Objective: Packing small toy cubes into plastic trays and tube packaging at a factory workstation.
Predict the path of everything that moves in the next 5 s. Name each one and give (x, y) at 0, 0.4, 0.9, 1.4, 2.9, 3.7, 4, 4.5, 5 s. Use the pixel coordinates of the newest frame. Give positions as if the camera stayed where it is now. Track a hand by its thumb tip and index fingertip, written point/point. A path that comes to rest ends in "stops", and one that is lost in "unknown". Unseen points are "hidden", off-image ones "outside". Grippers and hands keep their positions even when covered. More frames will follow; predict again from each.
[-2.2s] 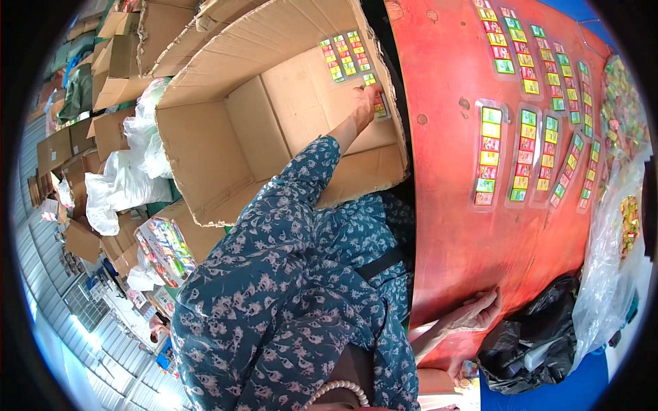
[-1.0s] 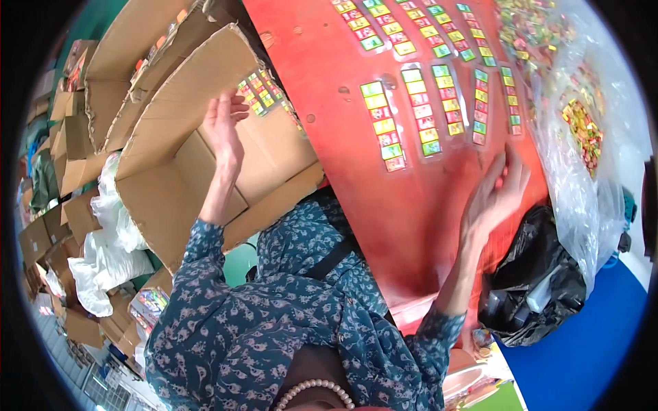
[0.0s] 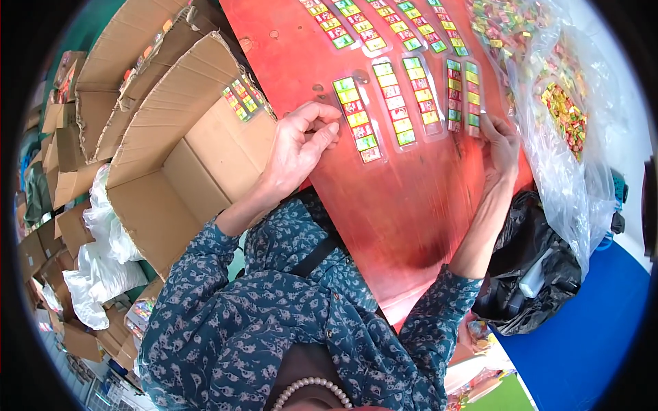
clear tray of colorful cubes: (422, 90) (422, 90) (422, 90) (422, 90) (422, 90) (435, 99) (430, 99) (429, 96) hidden
clear tray of colorful cubes: (473, 99) (457, 92) (456, 92) (461, 93) (432, 91) (448, 95) (444, 91) (440, 94) (436, 94)
left hand: (336, 126)/(339, 120) (336, 124)/(341, 117) (413, 76)/(416, 75) (462, 76)/(463, 73) (415, 58)/(412, 49) (436, 62)/(439, 49) (430, 59)/(433, 51) (426, 63)/(436, 54) (430, 44)/(427, 44)
right hand: (484, 113)/(481, 113) (464, 108)/(463, 112) (467, 108)/(467, 117) (469, 105)/(467, 116) (423, 111)/(440, 112) (441, 110)/(459, 111) (415, 109)/(458, 97) (421, 111)/(455, 92) (430, 109)/(452, 88)

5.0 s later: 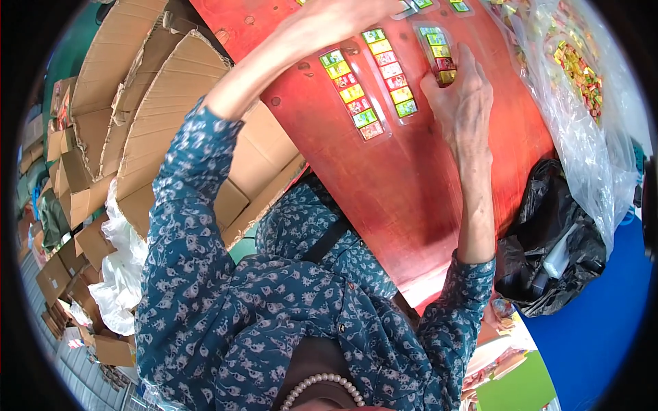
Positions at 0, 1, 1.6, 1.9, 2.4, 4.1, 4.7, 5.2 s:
clear tray of colorful cubes: (352, 95) (355, 92) (374, 102) (387, 122) (382, 115) (275, 120) (283, 113) (276, 115)
clear tray of colorful cubes: (440, 57) (425, 64) hidden hidden hidden hidden hidden hidden
left hand: (424, 2)/(421, 3) (323, 59)/(323, 47) (346, 97)/(408, 61) (361, 104)/(415, 86) (350, 109)/(402, 93) (291, 122)/(284, 123) (292, 119)/(289, 120) (294, 130)/(295, 119)
right hand: (435, 73)/(457, 49) (420, 87)/(438, 49) (363, 131)/(406, 68) (372, 171)/(458, 102) (363, 146)/(432, 91) (371, 142)/(407, 92) (373, 140)/(408, 94) (370, 140)/(391, 99)

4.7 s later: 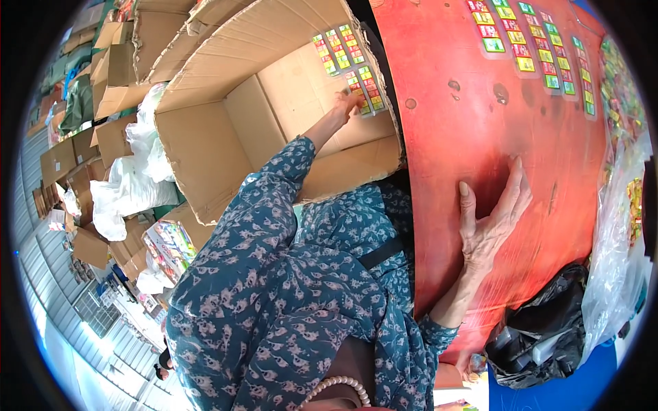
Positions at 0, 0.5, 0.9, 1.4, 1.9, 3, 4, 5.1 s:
clear tray of colorful cubes: (585, 76) (585, 76) (585, 76) (585, 76) (570, 66) (536, 40) (504, 23) (510, 42)
left hand: (362, 101)/(359, 101) (360, 114)/(365, 103) (369, 114)/(374, 104) (283, 73)/(282, 64) outside outside outside outside
right hand: (464, 181)/(515, 157) (461, 179)/(499, 153) (469, 184)/(504, 159) (508, 175)/(533, 159) (584, 90)/(585, 89) (559, 75)/(555, 70) (523, 51)/(519, 55) (522, 76)/(520, 73)

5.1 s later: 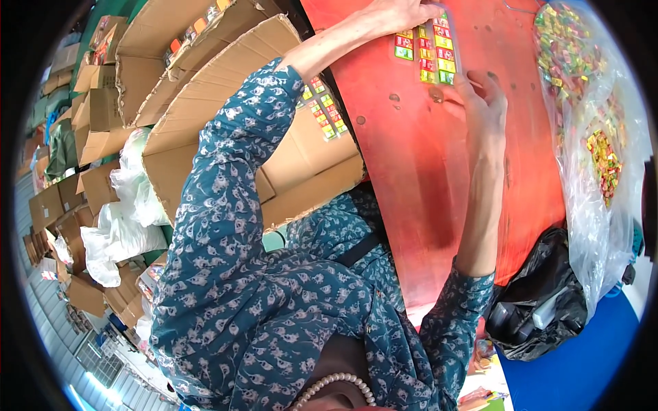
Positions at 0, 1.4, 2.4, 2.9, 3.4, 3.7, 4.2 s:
clear tray of colorful cubes: (404, 40) (403, 29) (441, 75) (446, 92) (432, 83) (343, 61) (288, 123)
clear tray of colorful cubes: (427, 53) (443, 51) hidden hidden hidden hidden hidden
clear tray of colorful cubes: (444, 47) (459, 44) hidden hidden hidden hidden hidden
left hand: (446, 8)/(431, 7) outside (403, 58)/(457, 27) (411, 82)/(454, 71) (404, 78)/(413, 65) (317, 86)/(323, 52) (292, 137)/(280, 134)
right hand: (457, 73)/(458, 72) (445, 79)/(474, 60) (439, 102)/(463, 61) (441, 119)/(482, 80) (432, 111)/(468, 83) (435, 112)/(467, 85) (442, 109)/(462, 85)

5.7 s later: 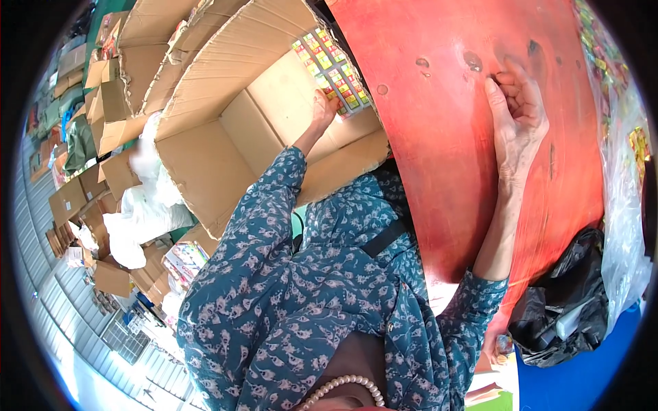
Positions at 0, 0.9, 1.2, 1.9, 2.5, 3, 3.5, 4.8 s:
left hand: (337, 96)/(324, 95) (319, 104)/(338, 108) (316, 94)/(323, 105) (328, 94)/(313, 89) (329, 89)/(311, 83) (326, 88)/(310, 82) (350, 108)/(327, 99) (347, 119)/(317, 88)

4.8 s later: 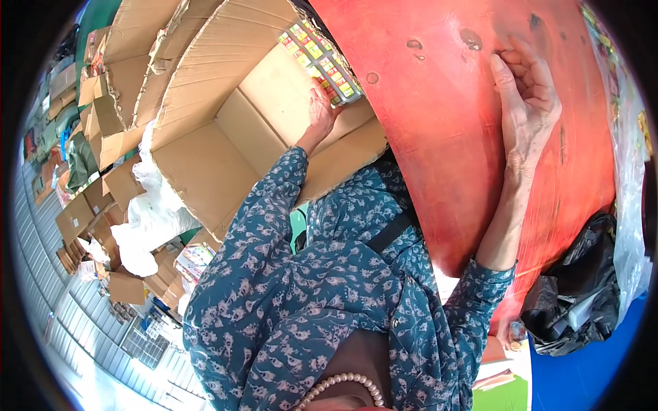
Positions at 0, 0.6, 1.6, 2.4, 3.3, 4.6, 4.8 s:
stack of empty clear trays: hidden hidden hidden (567, 249) (515, 86) outside outside
empty clear plastic tray: hidden hidden hidden hidden (566, 38) outside outside
empty clear plastic tray: hidden hidden hidden hidden hidden (567, 22) outside
left hand: (346, 107)/(312, 78) (312, 76)/(320, 77) (483, 119)/(500, 105) (569, 260)/(569, 237) (525, 72)/(524, 77) outside outside
right hand: (498, 59)/(508, 40) (492, 52)/(501, 36) (589, 284)/(602, 296) (537, 275)/(559, 270) (565, 72)/(570, 69) (559, 47)/(561, 37) (558, 20)/(554, 13)

